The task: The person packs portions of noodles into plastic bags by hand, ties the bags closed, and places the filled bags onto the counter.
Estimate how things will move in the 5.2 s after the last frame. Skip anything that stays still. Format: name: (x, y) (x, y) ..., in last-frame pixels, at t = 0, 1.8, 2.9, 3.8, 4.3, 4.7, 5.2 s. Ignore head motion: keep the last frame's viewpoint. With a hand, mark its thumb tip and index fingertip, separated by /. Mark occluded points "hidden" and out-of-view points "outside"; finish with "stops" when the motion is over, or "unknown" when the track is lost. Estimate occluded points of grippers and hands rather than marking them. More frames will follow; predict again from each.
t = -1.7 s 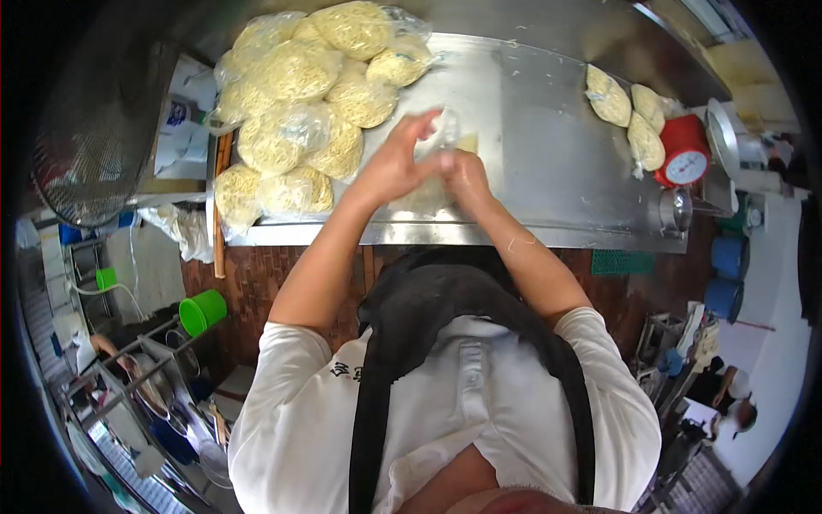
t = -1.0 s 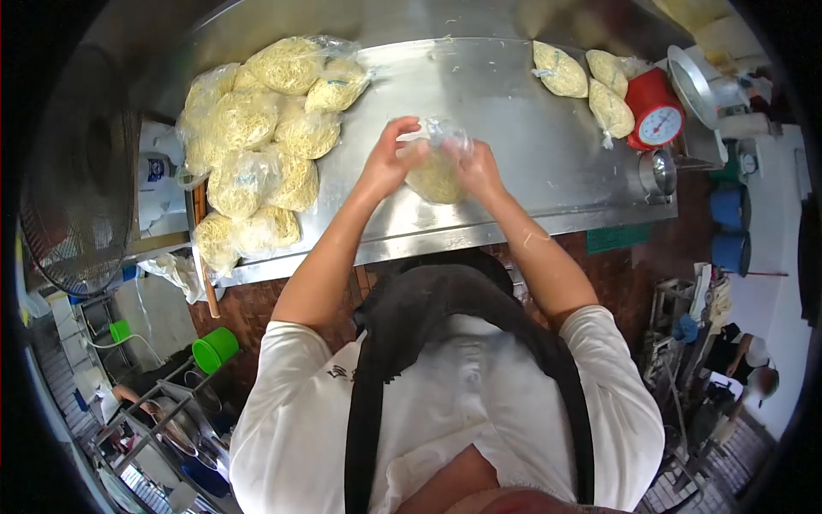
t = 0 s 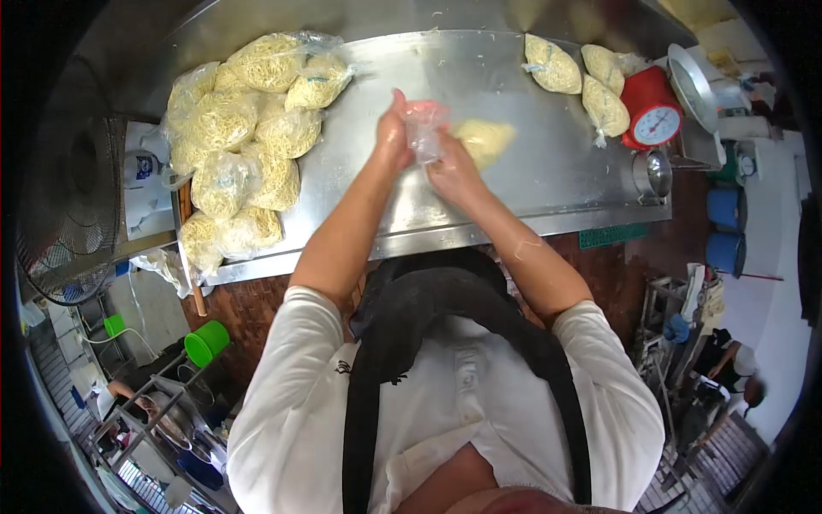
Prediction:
clear bag of yellow noodles: (478, 141) (433, 177) (572, 38) stops
clear bag of yellow noodles: (270, 62) (270, 62) (340, 70) (429, 174) (452, 123) (444, 142) (415, 169)
left hand: (401, 90)/(438, 104) (457, 166)/(452, 163) (285, 14)/(297, 24) (429, 137)/(433, 132) (399, 97)/(426, 119) (453, 172)/(449, 176) (411, 174)/(418, 161)
right hand: (423, 155)/(420, 146) (457, 156)/(459, 160) (393, 121)/(445, 43) (420, 174)/(432, 154) (422, 137)/(433, 128) (466, 169)/(462, 168) (428, 176)/(431, 159)

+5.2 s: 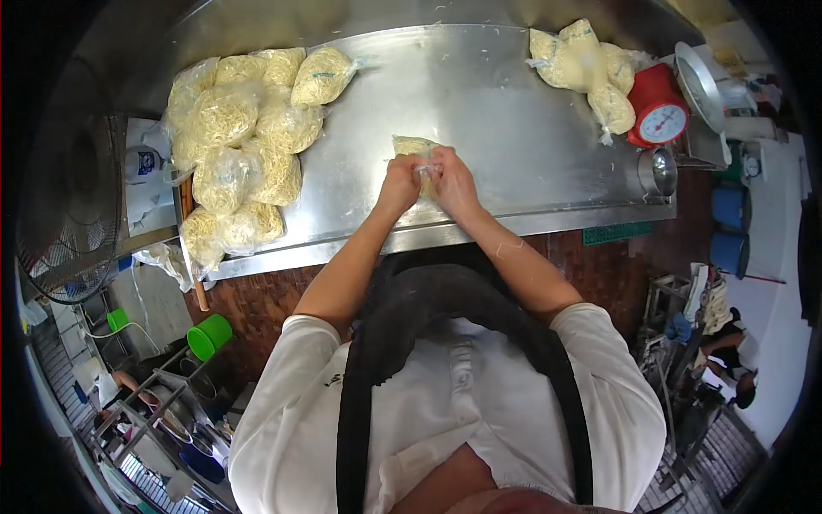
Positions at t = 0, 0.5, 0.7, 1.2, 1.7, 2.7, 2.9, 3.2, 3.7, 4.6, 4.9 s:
clear bag of yellow noodles: (417, 164) (426, 168) (431, 171) (605, 39) (608, 82) stops
clear bag of yellow noodles: (322, 77) (322, 77) (322, 77) (320, 74) (500, 8) (582, 55) stops
clear bag of yellow noodles: (226, 114) (226, 114) (226, 114) (226, 114) (226, 114) (427, 169) (421, 172) (432, 167) (468, 128) (435, 176) (435, 179)
left hand: (413, 170)/(420, 157) (430, 168)/(432, 160) (452, 170)/(450, 166) (387, 69)/(371, 36) outside (416, 122)/(422, 110) (425, 154)/(425, 126) (427, 127)/(433, 121) (346, 87)/(388, 90) (424, 167)/(434, 161) (423, 162)/(426, 150)
right hand: (430, 172)/(433, 154) (441, 169)/(437, 161) (449, 169)/(455, 165) (568, 111)/(572, 100) (476, 146)/(473, 137) (407, 160)/(416, 137) (410, 157)/(408, 135) (415, 184)/(430, 145) (424, 121)/(429, 120) (435, 149)/(435, 146) (436, 159)/(441, 140)

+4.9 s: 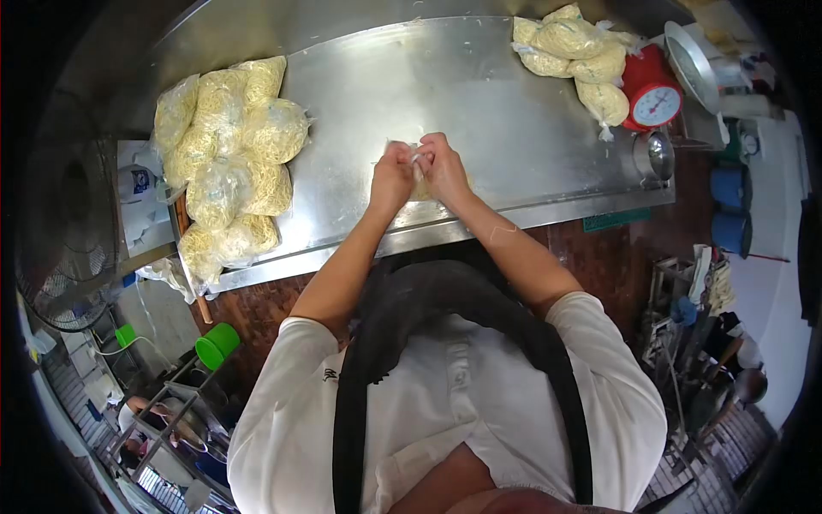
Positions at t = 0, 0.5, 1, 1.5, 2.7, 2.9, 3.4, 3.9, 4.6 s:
clear bag of yellow noodles: (423, 180) (427, 194) (432, 192) (426, 183) (579, 18) stops
clear bag of yellow noodles: (275, 130) (275, 130) (275, 130) (275, 130) (322, 163) (377, 192) (380, 179) (381, 146) (375, 179)
left hand: (408, 164)/(410, 152) (413, 178)/(411, 168) (414, 170)/(411, 160) (435, 182)/(435, 177) (305, 138)/(306, 126) (332, 178)/(317, 131) (371, 143)/(376, 141) (285, 124)/(326, 125) (371, 178)/(378, 176)
right hand: (421, 160)/(425, 140) (422, 176)/(421, 161) (422, 179)/(415, 165) (441, 173)/(446, 172) (320, 181)/(330, 124) (361, 173)/(361, 169) (348, 199)/(366, 157) (315, 182)/(318, 175) (379, 158)/(375, 160)

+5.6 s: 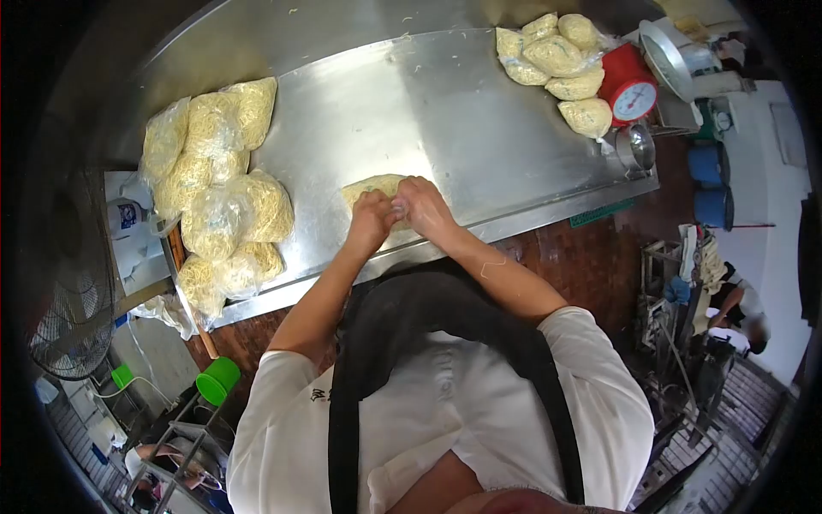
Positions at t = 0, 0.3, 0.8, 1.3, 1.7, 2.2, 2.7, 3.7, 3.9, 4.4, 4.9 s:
clear bag of yellow noodles: (383, 202) (478, 105) (526, 26) stops
clear bag of yellow noodles: (214, 221) (214, 221) (210, 227) (357, 195) (388, 175) (384, 199) (390, 108) (401, 175) (404, 184) (414, 179) (468, 33)
left hand: (393, 215)/(396, 207) (498, 94)/(499, 74) (213, 218)/(202, 206) (334, 160)/(338, 153) (366, 158)/(369, 153) (341, 196)/(348, 190) (377, 135)/(405, 143) (370, 181)/(367, 167) (376, 178)/(372, 163) (424, 148)/(420, 147) (267, 201)/(229, 187)
right hand: (401, 201)/(408, 198) (515, 76)/(512, 68) (411, 192)/(405, 179) (344, 195)/(352, 187) (387, 182)/(392, 137) (385, 168)/(381, 179) (392, 187)/(387, 178) (381, 173)/(379, 161) (385, 187)/(381, 173) (420, 138)/(420, 145) (447, 153)/(432, 134)

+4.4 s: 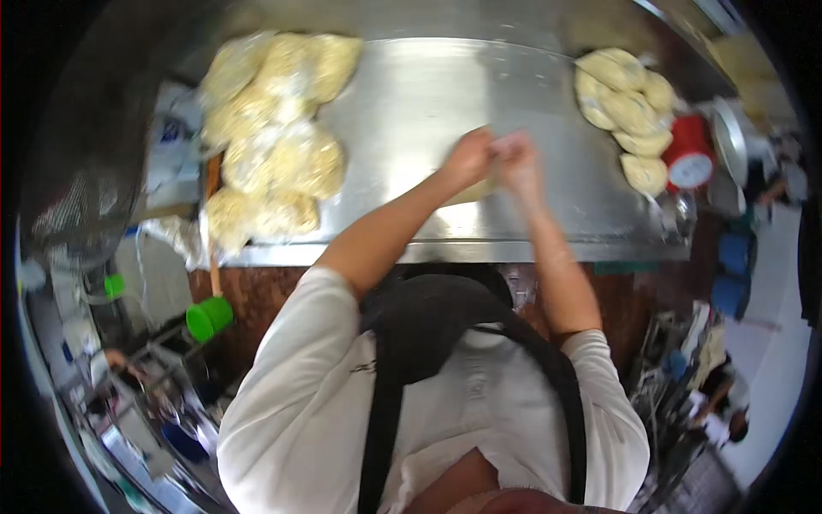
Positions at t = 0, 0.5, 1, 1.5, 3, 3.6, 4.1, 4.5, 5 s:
clear bag of yellow noodles: (473, 180) (561, 59) stops
clear bag of yellow noodles: (310, 161) (310, 164) (395, 152) (444, 172) (464, 184) (464, 186) (450, 184) (614, 132) (597, 144)
clear bag of yellow noodles: (235, 68) (235, 68) (235, 68) (235, 68) (235, 68) (235, 68) (235, 68) (235, 68) (257, 68)
left hand: (498, 152)/(494, 151) (327, 155)/(292, 129) (411, 139)/(415, 143) (463, 164)/(461, 147) (464, 167)/(468, 165) (454, 171)/(457, 156) (477, 186)/(479, 182) (413, 37)/(382, 8) (227, 42)/(228, 36)
right hand: (500, 141)/(498, 149) (522, 164)/(514, 142) (404, 196)/(420, 133) (476, 165)/(492, 135) (477, 153)/(475, 149) (465, 177)/(466, 159) (487, 176)/(489, 178) (662, 167)/(662, 167) (540, 172)/(541, 167)

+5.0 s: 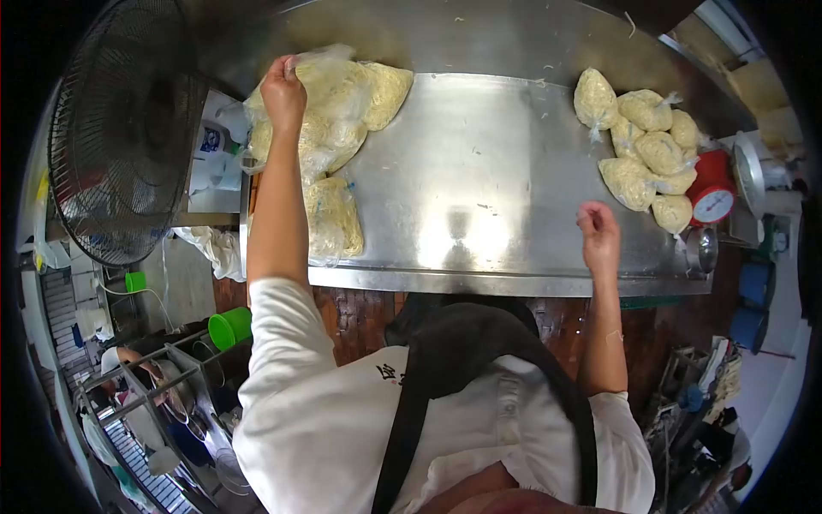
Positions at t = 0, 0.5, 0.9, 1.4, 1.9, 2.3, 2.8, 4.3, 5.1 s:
clear bag of yellow noodles: (316, 90) (466, 212) (493, 195) (496, 203) (497, 216) (526, 214) (504, 201) (505, 224) (658, 110)
left hand: (293, 60)/(293, 55) (458, 159)/(464, 169) (454, 151)/(458, 158) (501, 196)/(489, 141) (503, 183)/(505, 182) (463, 155)/(490, 163) (521, 224)/(519, 231) (507, 217)/(511, 214) (412, 103)/(387, 67)
right hand: (581, 213)/(581, 208) (510, 206)/(496, 196) (543, 217)/(541, 210) (500, 214)/(507, 190) (487, 232)/(508, 200) (493, 212)/(498, 207) (533, 231)/(529, 235) (518, 228)/(521, 220) (686, 140)/(685, 136)

